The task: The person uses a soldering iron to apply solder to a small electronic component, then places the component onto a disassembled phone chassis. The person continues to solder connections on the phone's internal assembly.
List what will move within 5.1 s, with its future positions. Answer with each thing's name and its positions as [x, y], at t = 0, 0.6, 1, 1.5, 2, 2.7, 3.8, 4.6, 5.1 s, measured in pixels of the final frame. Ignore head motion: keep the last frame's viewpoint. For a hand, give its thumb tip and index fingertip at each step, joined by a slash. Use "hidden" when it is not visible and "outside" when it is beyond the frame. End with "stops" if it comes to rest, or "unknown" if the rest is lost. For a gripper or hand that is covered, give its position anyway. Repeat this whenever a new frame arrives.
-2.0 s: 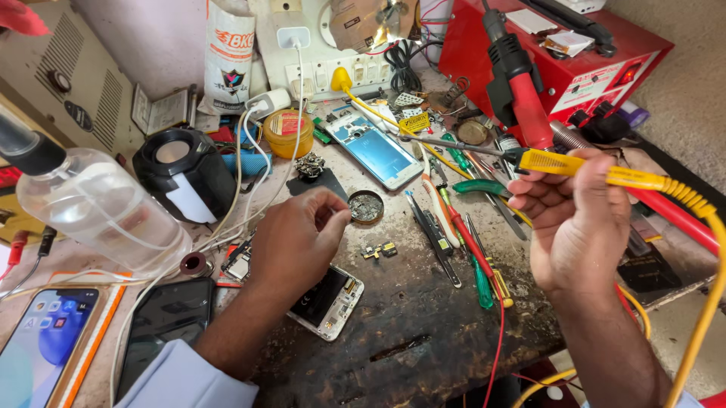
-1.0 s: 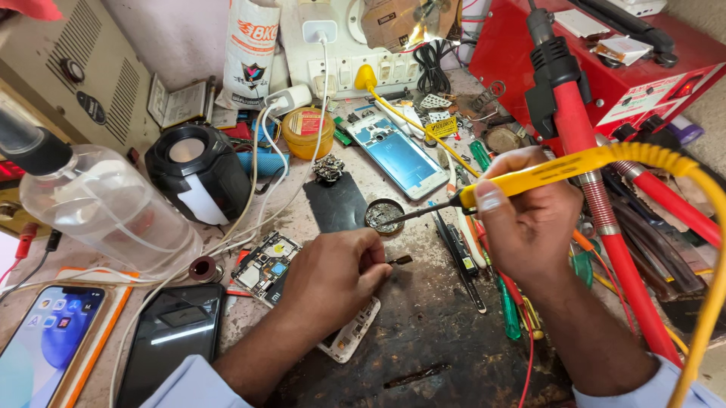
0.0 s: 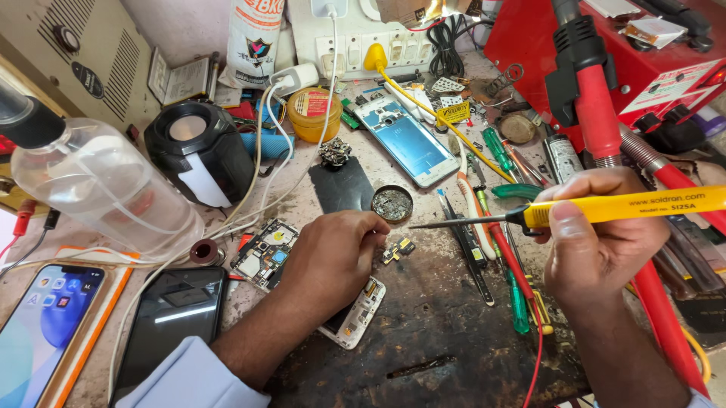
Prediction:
yellow soldering iron: [558, 213] [588, 194] [578, 232] [539, 265] [531, 261] [529, 255] [517, 285] [523, 278] [523, 280]
left hand: [384, 236]/[384, 230] [386, 225]/[386, 217] [391, 244]/[379, 237] [390, 246]/[375, 243] [390, 250]/[377, 247] [391, 250]/[378, 247] [390, 252]/[377, 245] [393, 252]/[384, 239] [391, 253]/[385, 239]
right hand: [564, 201]/[566, 199] [603, 181]/[593, 187] [595, 219]/[596, 225] [544, 257]/[559, 248] [532, 250]/[542, 241] [533, 245]/[542, 240] [514, 275]/[528, 260] [524, 270]/[539, 256] [526, 269]/[536, 258]

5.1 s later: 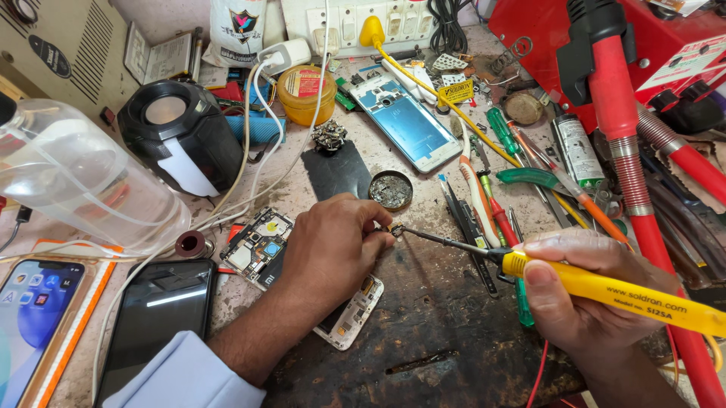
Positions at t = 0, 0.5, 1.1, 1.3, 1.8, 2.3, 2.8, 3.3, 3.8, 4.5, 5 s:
yellow soldering iron: [533, 270] [545, 259] [538, 266] [542, 264] [538, 264] [538, 260] [532, 281] [532, 269] [541, 262] [539, 274] [532, 273]
right hand: [537, 258]/[548, 246] [549, 251]/[559, 238] [539, 254]/[554, 245] [540, 255]/[555, 245] [531, 255]/[543, 246] [533, 251]/[544, 243] [521, 272]/[536, 255] [524, 261]/[541, 245] [539, 251]/[552, 242] [531, 265]/[550, 250] [525, 268]/[541, 252]

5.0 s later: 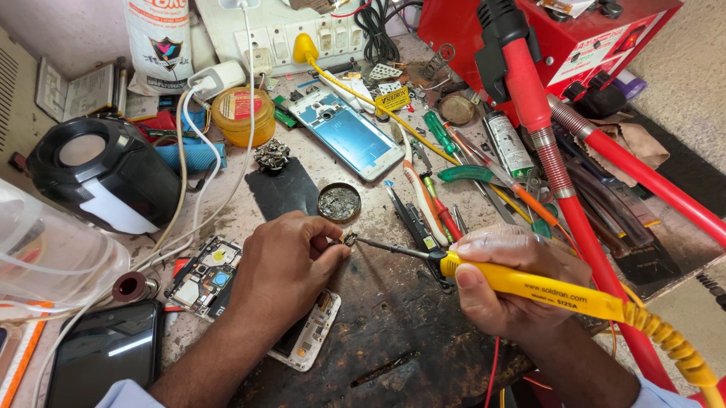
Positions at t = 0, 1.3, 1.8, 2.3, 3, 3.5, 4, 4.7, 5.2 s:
yellow soldering iron: [470, 270] [471, 267] [471, 267] [473, 267] [471, 266] [470, 268] [495, 249] [489, 252] [488, 252]
left hand: [343, 253]/[336, 231] [344, 251]/[336, 235] [343, 253]/[336, 232] [344, 252]/[335, 233] [344, 253]/[335, 232] [344, 252]/[335, 232] [330, 239]/[343, 202] [346, 256]/[353, 230] [344, 257]/[344, 249]
right hand: [462, 265]/[475, 248] [466, 261]/[480, 241] [462, 262]/[476, 242] [466, 259]/[478, 241] [464, 261]/[476, 242] [462, 262]/[475, 244] [494, 243]/[507, 231] [495, 244]/[502, 237] [493, 243]/[500, 239]

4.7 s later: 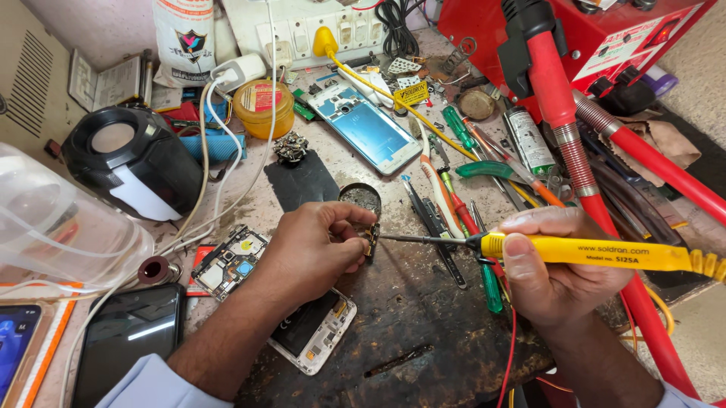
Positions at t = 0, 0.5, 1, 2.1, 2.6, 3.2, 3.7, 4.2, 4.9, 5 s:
left hand: [364, 248]/[371, 222] [361, 248]/[361, 241] stops

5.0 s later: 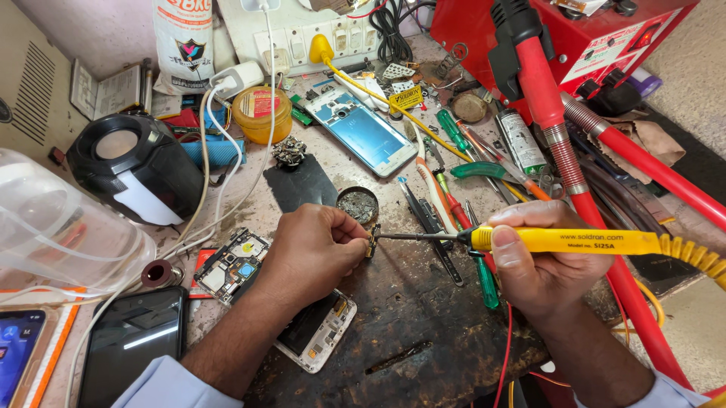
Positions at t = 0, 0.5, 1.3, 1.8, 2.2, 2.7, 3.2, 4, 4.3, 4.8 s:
yellow soldering iron: [500, 239] [505, 238] [509, 203] [510, 195] [515, 195] [514, 195] [515, 195] [516, 192] [517, 193] [510, 196]
small phone circuit board: [372, 240] [374, 241] [427, 245] [427, 241] [431, 242] [431, 243] [434, 242] [444, 245] [444, 246] [437, 240]
left hand: [362, 247]/[360, 241] [362, 248]/[360, 242] [403, 252]/[418, 243] [404, 240]/[427, 230] [411, 248]/[434, 232] [412, 246]/[433, 235] [416, 252]/[432, 235] [432, 269]/[442, 238] [434, 272]/[443, 241] [429, 274]/[442, 220]
right hand: [503, 230]/[509, 222] [509, 227]/[512, 227] [457, 233]/[482, 217] [460, 241]/[488, 223] [464, 241]/[495, 224] [464, 239]/[494, 222] [462, 239]/[493, 222] [469, 233]/[495, 218] [468, 236]/[496, 220] [456, 238]/[484, 217]

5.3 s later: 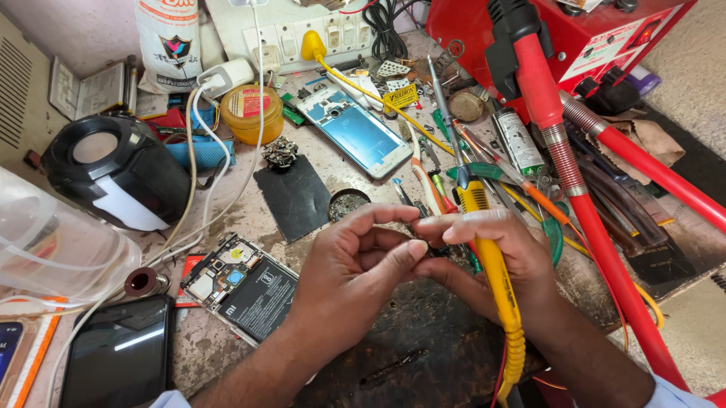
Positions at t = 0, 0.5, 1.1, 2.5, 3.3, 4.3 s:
yellow soldering iron: [476, 209] [516, 197] [526, 198] [584, 227] [583, 312] [549, 329]
small phone circuit board: [429, 249] [431, 237] [434, 240] [379, 226] [389, 231] [389, 232]
left hand: [418, 249]/[420, 222] [421, 260]/[421, 223] [427, 260]/[426, 233] [382, 241]/[371, 234] [381, 245]/[376, 245] [383, 247]/[374, 245]
right hand: [425, 271]/[453, 235] [452, 259]/[491, 219] [456, 264]/[500, 222] [596, 257]/[591, 215] [574, 326]/[589, 295] [540, 320]/[544, 312]

